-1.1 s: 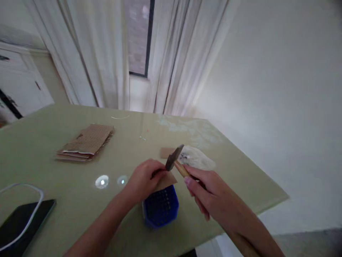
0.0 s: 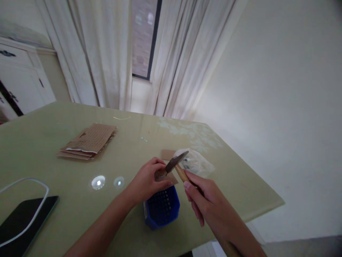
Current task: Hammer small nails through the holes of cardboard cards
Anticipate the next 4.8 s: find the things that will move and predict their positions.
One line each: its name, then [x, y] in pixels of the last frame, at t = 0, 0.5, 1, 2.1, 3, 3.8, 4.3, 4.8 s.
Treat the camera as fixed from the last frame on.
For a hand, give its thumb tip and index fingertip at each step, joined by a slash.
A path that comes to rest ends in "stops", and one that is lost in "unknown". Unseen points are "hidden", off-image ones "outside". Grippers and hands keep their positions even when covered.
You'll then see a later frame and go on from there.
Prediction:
wooden-handled hammer: [181, 172] [173, 178] [166, 182] [173, 156] [185, 170] stops
small perforated cardboard card: [169, 178] [167, 182] [166, 177] [163, 184] [158, 168] [156, 166] [156, 169] [156, 169]
left hand: [172, 182]/[171, 175] [172, 182]/[170, 176] [169, 185]/[169, 172] [161, 170]/[160, 178] [140, 158]/[148, 162] [146, 166]/[150, 163] [144, 166]/[151, 166] [143, 164]/[150, 165]
right hand: [181, 181]/[179, 192] [174, 187]/[166, 181] [169, 189]/[160, 192] [177, 162]/[175, 155] [155, 163]/[158, 163] [154, 163]/[155, 163] [153, 166]/[155, 163] [153, 166]/[155, 164]

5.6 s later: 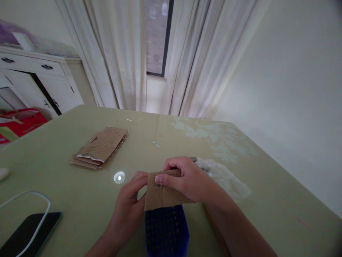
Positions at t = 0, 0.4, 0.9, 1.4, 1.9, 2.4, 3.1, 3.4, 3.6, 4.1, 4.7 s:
small perforated cardboard card: [165, 191] [167, 196] [164, 176] [162, 178] [159, 188] [157, 189] [159, 181] [158, 192] [157, 190] [161, 169] [155, 182]
left hand: [157, 185]/[162, 178] [155, 191]/[157, 189] [145, 199]/[146, 199] [132, 164]/[132, 164] [151, 187]/[158, 182] [153, 185]/[156, 187] [144, 178]/[147, 172] [147, 188]/[152, 192] [144, 199]/[150, 206] [138, 164]/[138, 165] [145, 180]/[152, 173]
right hand: [154, 180]/[165, 183] [157, 179]/[164, 188] [162, 165]/[168, 174] [158, 167]/[164, 173] [156, 173]/[160, 179] [157, 191]/[161, 181] [160, 177]/[161, 179] [158, 185]/[158, 186] [155, 190]/[156, 188] [165, 164]/[164, 166] [160, 174]/[158, 176]

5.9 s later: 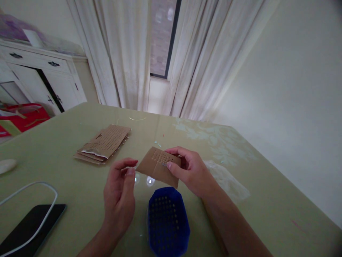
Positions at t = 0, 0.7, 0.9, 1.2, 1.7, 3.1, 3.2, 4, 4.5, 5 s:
small perforated cardboard card: [159, 166] [157, 176] [165, 162] [167, 157] [156, 168] [166, 162] [160, 175] [167, 179] [166, 192] [166, 194]
small bunch of nails: [163, 163] [158, 178] [156, 189] [128, 160] hidden hidden hidden hidden hidden hidden
left hand: [134, 168]/[138, 162] [151, 183]/[157, 181] [150, 191]/[153, 193] [128, 156]/[128, 155] [129, 161]/[131, 159] [145, 176]/[144, 168] [154, 182]/[156, 175] [131, 163]/[130, 166] [129, 164]/[127, 166] [125, 165]/[124, 164]
right hand: [166, 165]/[162, 156] [161, 177]/[154, 171] [169, 164]/[164, 160] [174, 155]/[170, 148] [164, 161]/[164, 159] [168, 158]/[171, 158] [163, 167]/[163, 169] [171, 165]/[172, 169] [167, 179]/[167, 182] [169, 170]/[169, 171]

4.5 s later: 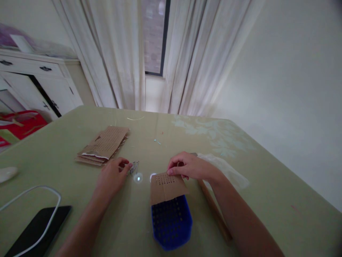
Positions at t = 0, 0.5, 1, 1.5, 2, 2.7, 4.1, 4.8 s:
small steel nail: hidden hidden hidden [123, 157] [156, 180] [152, 178] [158, 181] [158, 180]
left hand: [130, 163]/[128, 166] [126, 164]/[126, 164] [120, 166]/[117, 170] [119, 162]/[119, 161] [154, 178]/[155, 182] [152, 174]/[155, 180] [156, 180]/[159, 186] [157, 179]/[160, 185]
right hand: [168, 174]/[168, 177] [169, 166]/[170, 167] [191, 167]/[195, 171] [194, 175]/[195, 172] [194, 174]/[195, 172] [184, 173]/[188, 188] [191, 167]/[193, 169] [192, 168]/[194, 169]

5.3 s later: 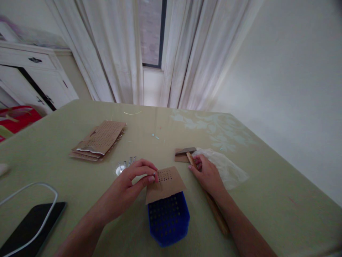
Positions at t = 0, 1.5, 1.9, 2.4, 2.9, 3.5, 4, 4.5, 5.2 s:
wooden-handled hammer: [197, 173] [182, 169] [186, 168] [178, 179] [185, 163] [196, 167] [195, 169] stops
small steel nail: hidden hidden hidden hidden hidden hidden [151, 167] [159, 176] [159, 176]
left hand: [153, 174]/[157, 182] [156, 179]/[160, 185] [156, 181]/[162, 185] [161, 200]/[164, 180] [161, 201]/[164, 174] [118, 165]/[117, 169] [150, 166]/[154, 169] [157, 173]/[160, 179] [157, 173]/[161, 181]
right hand: [191, 165]/[192, 161] [184, 184]/[177, 180] [186, 182]/[180, 171] [181, 191]/[175, 188] [184, 171]/[181, 172] [191, 160]/[187, 164] stops

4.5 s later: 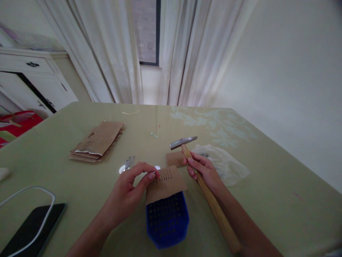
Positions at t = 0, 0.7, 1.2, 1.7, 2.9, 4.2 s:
wooden-handled hammer: [194, 167] [193, 167] [194, 168] [187, 173] [176, 184] [172, 189]
left hand: [154, 172]/[158, 177] [155, 172]/[159, 180] [156, 173]/[160, 180] [158, 176]/[161, 182] [159, 177]/[164, 184] [163, 195]/[167, 180]
right hand: [186, 159]/[184, 161] [186, 159]/[184, 163] [186, 159]/[185, 163] [192, 191]/[187, 193] [177, 201]/[167, 191] [174, 206]/[164, 184]

